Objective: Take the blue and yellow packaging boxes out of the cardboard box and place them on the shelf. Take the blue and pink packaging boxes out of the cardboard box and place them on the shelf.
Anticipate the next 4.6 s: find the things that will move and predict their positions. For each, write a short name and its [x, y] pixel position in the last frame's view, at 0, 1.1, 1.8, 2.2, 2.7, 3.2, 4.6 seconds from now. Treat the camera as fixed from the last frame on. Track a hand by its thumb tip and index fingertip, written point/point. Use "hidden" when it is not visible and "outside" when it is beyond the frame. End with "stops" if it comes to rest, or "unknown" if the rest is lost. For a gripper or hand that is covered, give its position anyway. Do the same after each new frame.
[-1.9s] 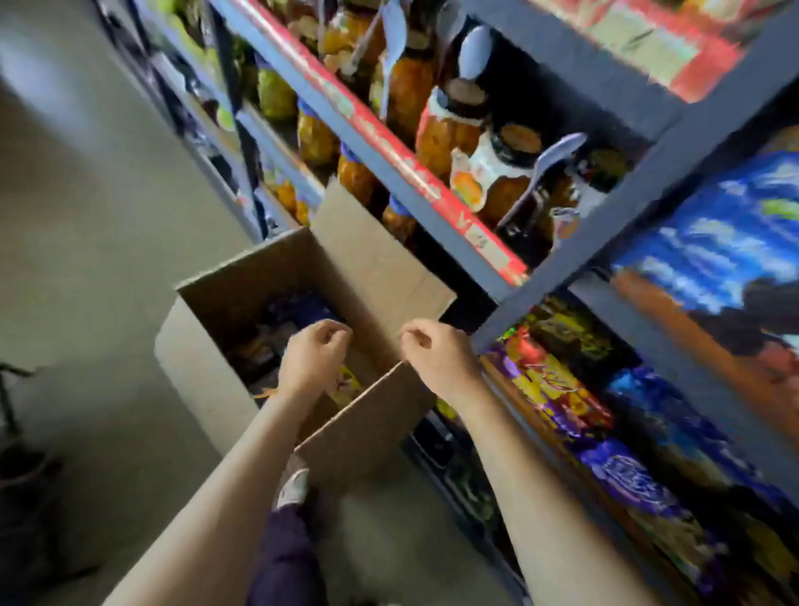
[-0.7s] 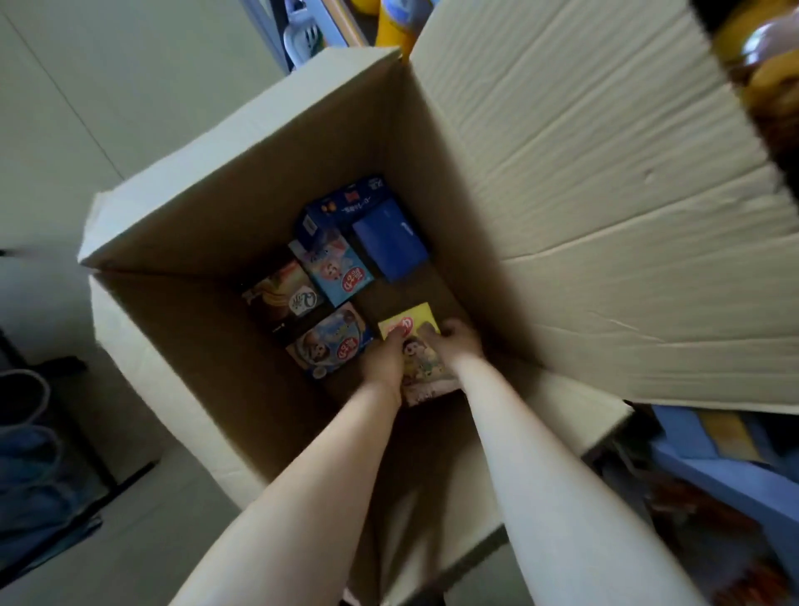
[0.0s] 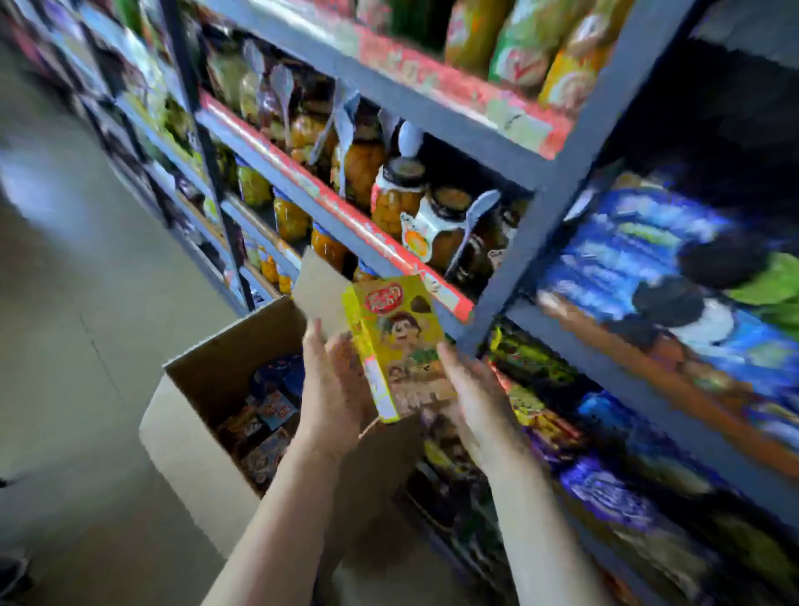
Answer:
yellow cartoon biscuit box: [399, 346] hidden outside hidden hidden hidden hidden
light blue and pink cartoon biscuit box: [275, 409] [275, 409] [275, 409] [275, 409] [275, 409] [274, 408] [316, 401]

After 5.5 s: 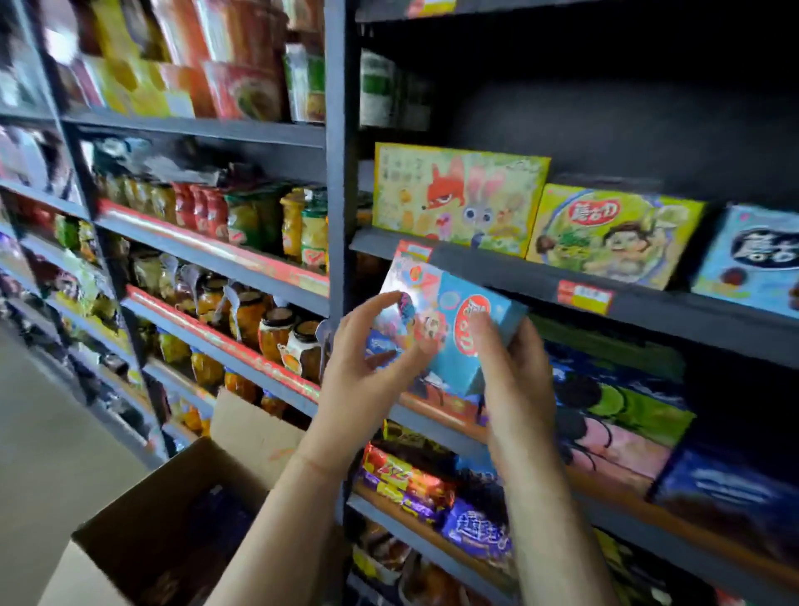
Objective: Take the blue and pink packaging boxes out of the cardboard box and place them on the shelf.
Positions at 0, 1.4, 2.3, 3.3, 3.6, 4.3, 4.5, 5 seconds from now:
light blue and pink cartoon biscuit box: [446, 321] [636, 133] [631, 142] stops
blue cartoon biscuit box: [170, 591] [170, 591] [170, 591] [170, 591] [170, 591] [170, 591] [170, 591] outside
left hand: [436, 339]/[408, 297] [554, 142]/[563, 138] [613, 163]/[589, 120] [522, 186]/[515, 170] [310, 382]/[314, 376] [143, 566]/[93, 588] [132, 590]/[105, 579] [126, 596]/[104, 586]
right hand: [474, 324]/[469, 310] [687, 130]/[746, 114] [717, 128]/[712, 136] [616, 165]/[614, 143] [360, 366]/[355, 364] [190, 558]/[193, 556] [198, 581]/[208, 576] outside/[217, 597]

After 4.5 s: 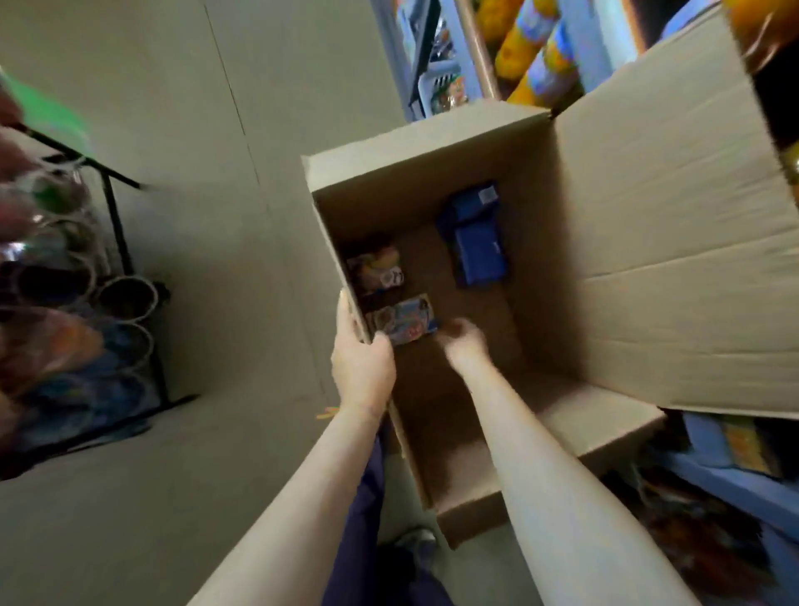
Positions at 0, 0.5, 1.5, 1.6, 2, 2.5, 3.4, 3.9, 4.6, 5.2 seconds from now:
right hand: [436, 335]/[445, 326] [414, 326]/[434, 321] unknown

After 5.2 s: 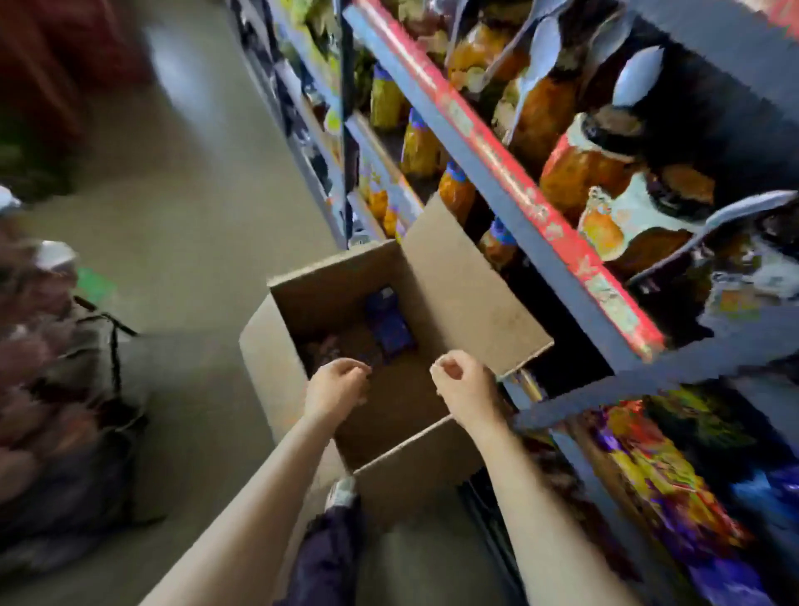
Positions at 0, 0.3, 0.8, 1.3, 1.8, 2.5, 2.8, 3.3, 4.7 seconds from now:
blue and pink Oreo box: [381, 301] [381, 301] [375, 296] [376, 313] [532, 398] hidden hidden hidden hidden
left hand: [355, 380]/[371, 379] [353, 326]/[361, 327] [368, 303]/[370, 299] [359, 307]/[353, 316] [518, 457]/[507, 393] unknown
right hand: [434, 366]/[434, 371] [397, 331]/[401, 320] [381, 306]/[390, 288] [393, 304]/[394, 308] [545, 444]/[567, 413] unknown

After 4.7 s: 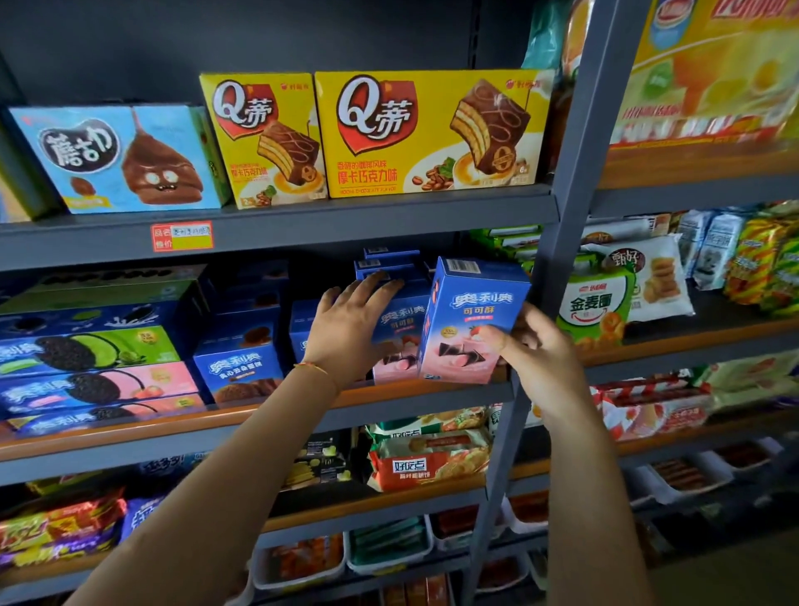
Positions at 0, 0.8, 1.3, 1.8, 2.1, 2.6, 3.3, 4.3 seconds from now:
blue and pink Oreo box: [469, 321] [423, 324] [414, 330] [410, 334] [413, 332] [403, 332] stops
left hand: [405, 337]/[394, 275] [354, 313]/[374, 276] [361, 274]/[374, 279] [357, 282]/[372, 276] [360, 280]/[368, 274] [364, 276]/[372, 273] [70, 460]/[93, 466] outside
right hand: [482, 329]/[492, 302] [436, 332]/[441, 309] [425, 344]/[434, 311] [428, 347]/[437, 309] [426, 343]/[436, 314] [413, 345]/[433, 331] [112, 463]/[108, 469] outside

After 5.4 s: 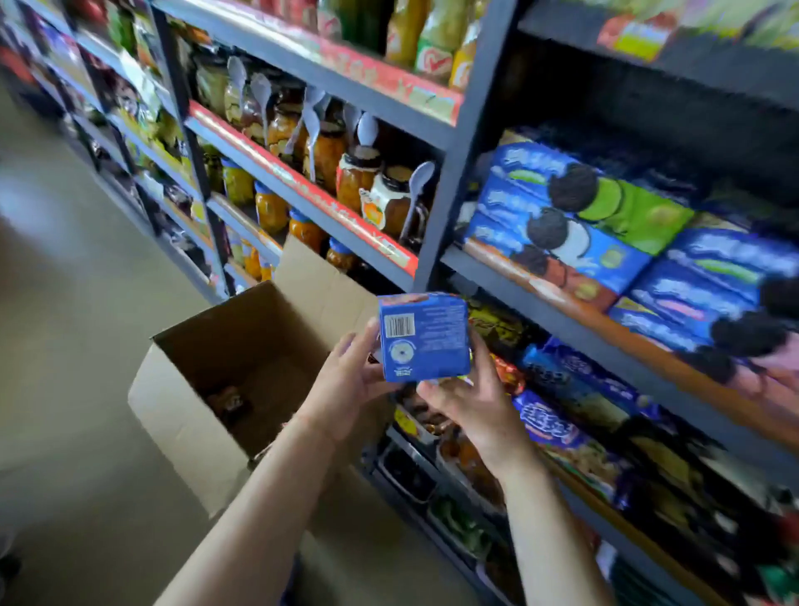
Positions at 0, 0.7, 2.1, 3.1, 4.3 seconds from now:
blue and brown Oreo box: [423, 337] hidden hidden hidden outside
left hand: [380, 325]/[395, 330] outside outside outside outside
right hand: [416, 390]/[447, 325] outside outside outside outside

